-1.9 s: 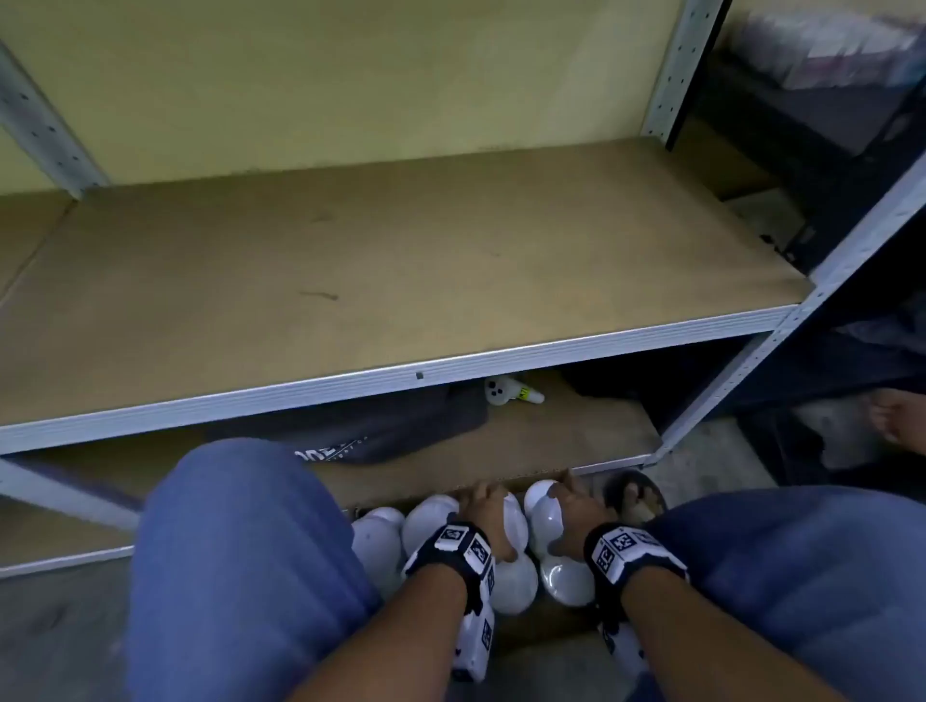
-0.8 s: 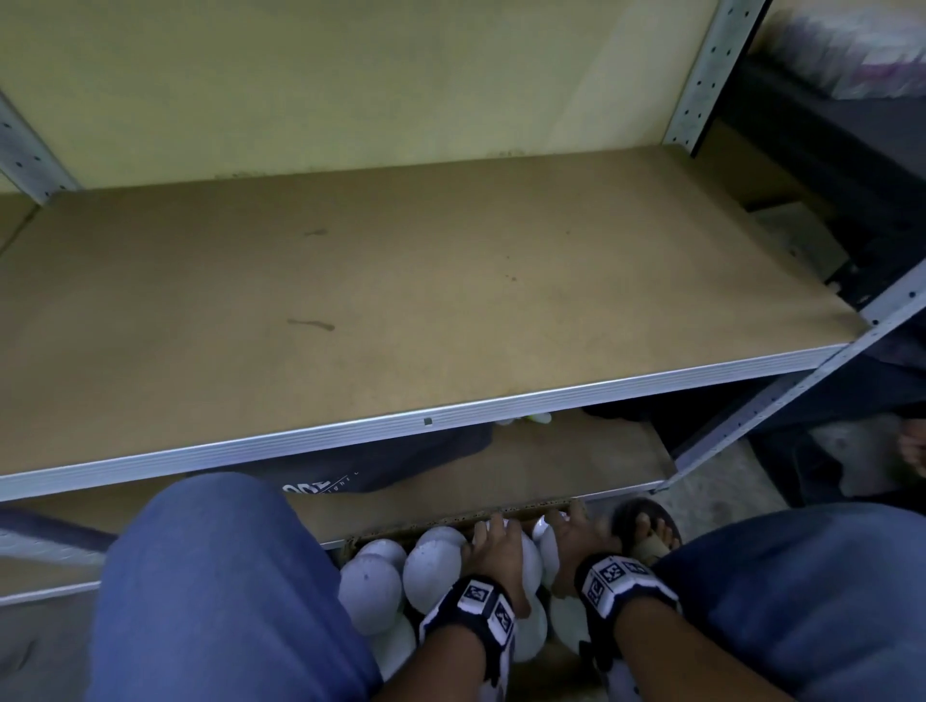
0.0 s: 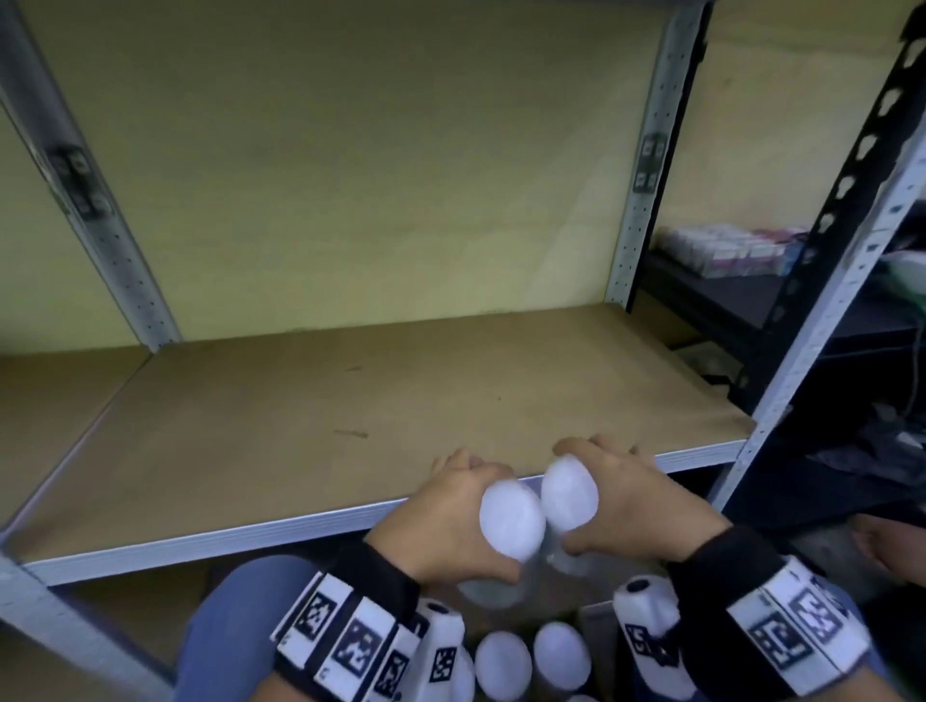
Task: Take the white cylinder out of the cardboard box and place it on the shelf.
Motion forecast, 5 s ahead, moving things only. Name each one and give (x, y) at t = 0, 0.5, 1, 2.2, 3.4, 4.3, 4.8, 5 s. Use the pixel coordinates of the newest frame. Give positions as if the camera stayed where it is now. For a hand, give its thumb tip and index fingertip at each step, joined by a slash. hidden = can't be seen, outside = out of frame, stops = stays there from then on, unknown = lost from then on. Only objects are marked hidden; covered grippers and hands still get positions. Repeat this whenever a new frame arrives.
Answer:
white cylinder: (508, 533) (473, 426) (473, 431) (493, 370) (505, 308) (494, 307) stops
white cylinder: (569, 507) (541, 425) (541, 427) (532, 363) (533, 302) (541, 304) stops
left hand: (519, 570)/(527, 481) (491, 429)/(476, 376) (496, 420)/(479, 379) (493, 355)/(494, 349) (512, 294)/(511, 291) (491, 485)/(489, 472) (460, 635)/(461, 611) (436, 653)/(430, 628)
right hand: (558, 547)/(547, 451) (527, 428)/(536, 381) (526, 416)/(535, 375) (549, 355)/(535, 349) (539, 299)/(539, 287) (518, 502)/(521, 486) (493, 637)/(499, 613) (468, 664)/(474, 629)

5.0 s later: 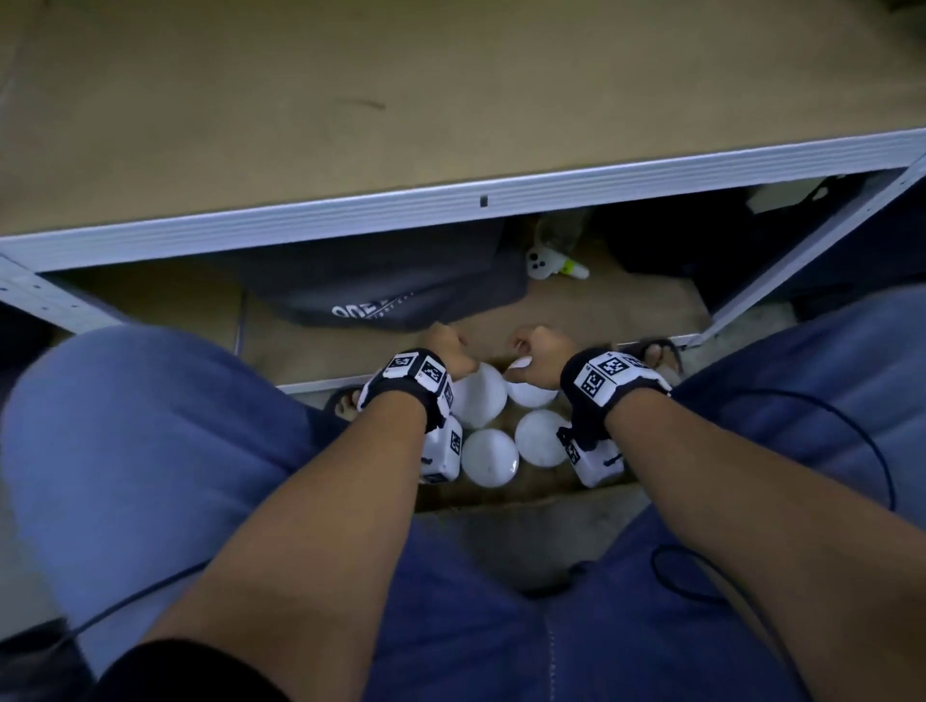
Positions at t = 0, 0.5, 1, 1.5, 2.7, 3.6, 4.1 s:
white cylinder: (425, 399) (429, 388) (428, 387) (433, 306) (419, 35) outside outside
white cylinder: (479, 394) (460, 391) (459, 384) (492, 301) (527, 53) (524, 22) outside
left hand: (473, 367)/(466, 348) (447, 425)/(431, 364) (440, 423)/(422, 370) (462, 351)/(440, 276) (466, 84)/outside (415, 47)/(434, 34) outside
right hand: (505, 377)/(511, 351) (472, 425)/(459, 365) (460, 416)/(457, 360) (482, 347)/(479, 270) (493, 72)/outside (558, 49)/(522, 42) outside

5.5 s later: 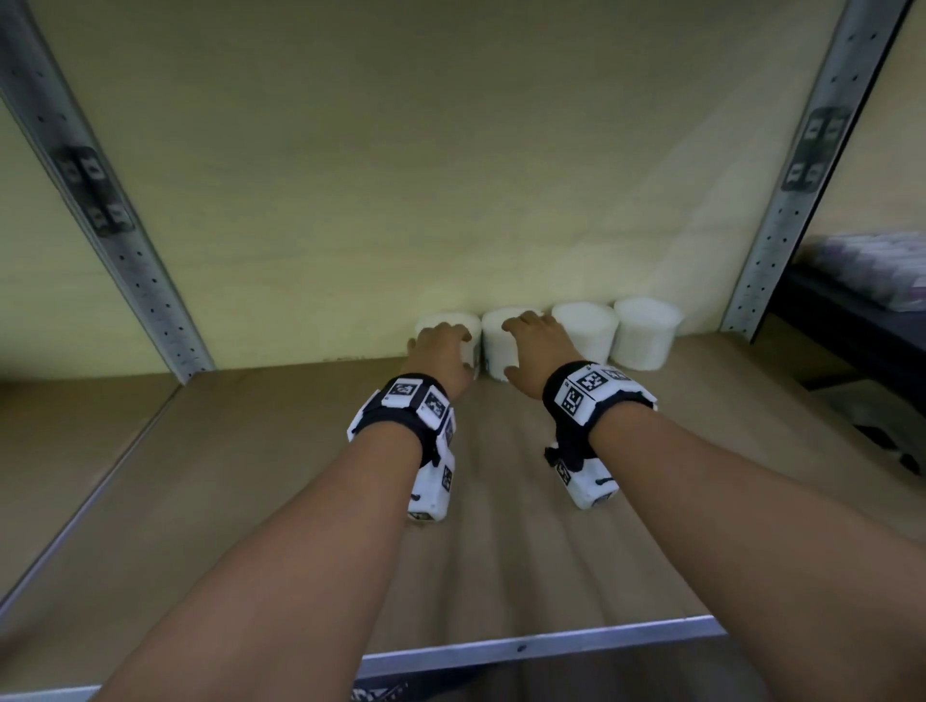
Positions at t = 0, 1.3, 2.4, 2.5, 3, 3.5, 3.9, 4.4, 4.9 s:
white cylinder: outside outside outside outside outside outside (565, 662) (448, 568) (435, 549)
white cylinder: outside outside outside outside outside outside (693, 661) (549, 565) (522, 548)
left hand: (465, 362)/(464, 336) outside outside outside outside outside/(639, 689) outside/(562, 533) (482, 601)/(451, 485) (463, 572)/(437, 485)
right hand: (507, 366)/(508, 328) outside outside outside outside outside/(690, 684) outside/(639, 532) (520, 593)/(520, 482) (489, 571)/(496, 484)

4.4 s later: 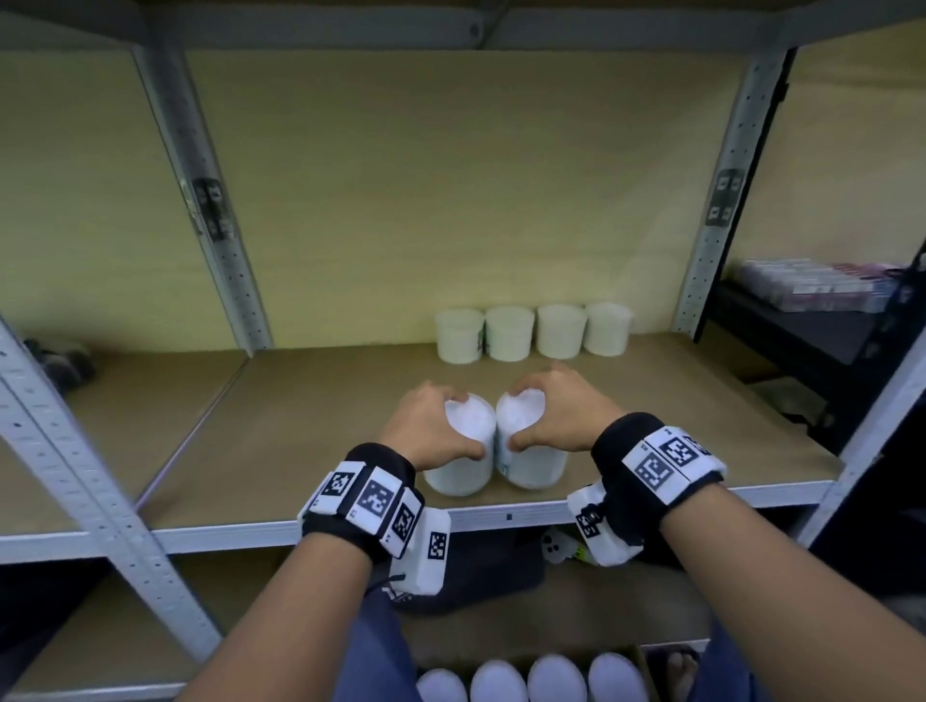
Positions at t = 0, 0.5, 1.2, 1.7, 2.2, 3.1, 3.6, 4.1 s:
white cylinder: (464, 441) (454, 439) (457, 441) (444, 414) (391, 371) (376, 338) stops
white cylinder: (527, 437) (510, 440) (509, 439) (491, 410) (433, 366) (413, 336) stops
left hand: (486, 451)/(466, 397) (473, 448)/(456, 404) (456, 439)/(457, 418) (443, 409)/(442, 393) (388, 366)/(386, 354) (373, 330)/(374, 323) (390, 346)/(385, 329) (422, 429)/(419, 407)
right hand: (509, 449)/(510, 396) (490, 450)/(495, 406) (510, 434)/(506, 419) (492, 409)/(487, 394) (430, 361)/(428, 351) (415, 331)/(411, 323) (429, 339)/(427, 326) (457, 431)/(449, 408)

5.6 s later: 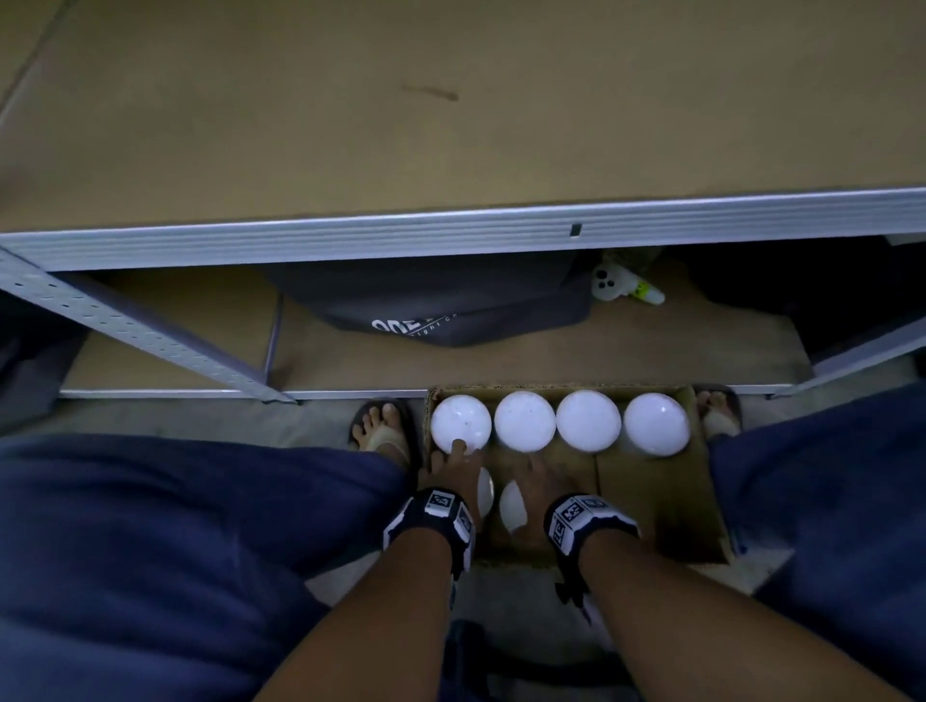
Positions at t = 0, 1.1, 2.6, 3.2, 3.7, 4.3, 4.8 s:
white cylinder: (482, 494) (499, 414) (551, 130) (567, 110) (688, 44) outside outside
white cylinder: (514, 505) (547, 423) (741, 67) (769, 46) outside outside outside
left hand: (479, 515)/(480, 455) (516, 457)/(497, 381) (634, 104)/outside (602, 34)/outside outside outside outside
right hand: (510, 510)/(513, 457) (545, 467)/(545, 381) (720, 100)/outside (809, 35)/outside outside outside outside

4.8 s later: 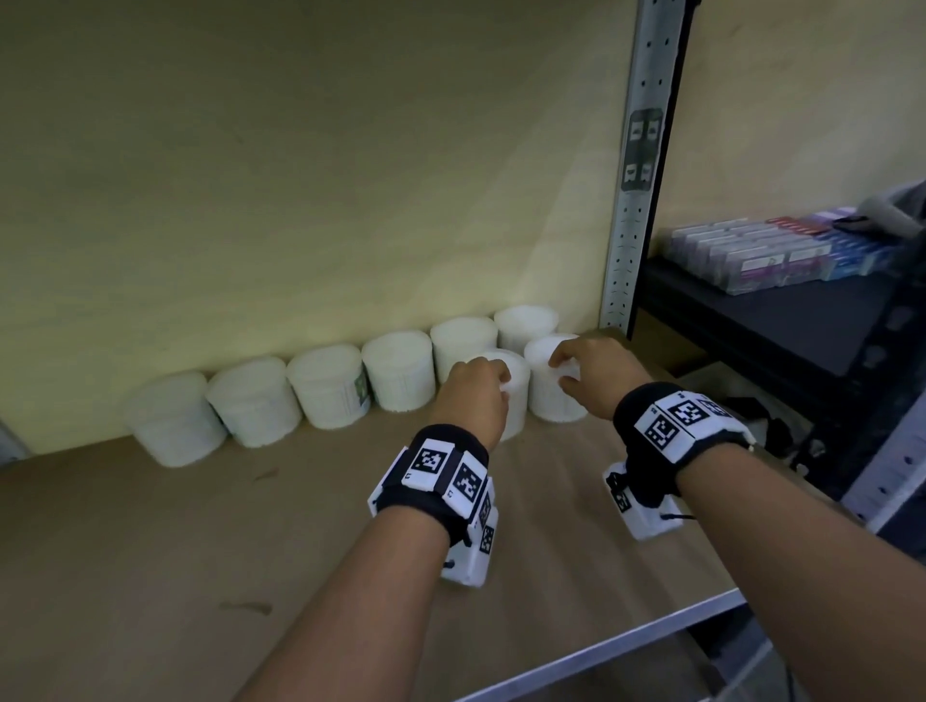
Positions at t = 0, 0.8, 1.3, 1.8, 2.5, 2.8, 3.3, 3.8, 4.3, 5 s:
white cylinder: outside outside outside outside outside outside outside outside outside (354, 612)
white cylinder: outside outside outside outside outside outside outside outside (518, 683) (434, 584)
left hand: (502, 387)/(505, 369) (560, 565)/(546, 506) outside outside outside outside outside outside outside/(406, 687) outside/(321, 580)
right hand: (565, 374)/(553, 360) (620, 533)/(604, 477) outside outside outside outside outside outside outside/(480, 641) (389, 661)/(396, 544)

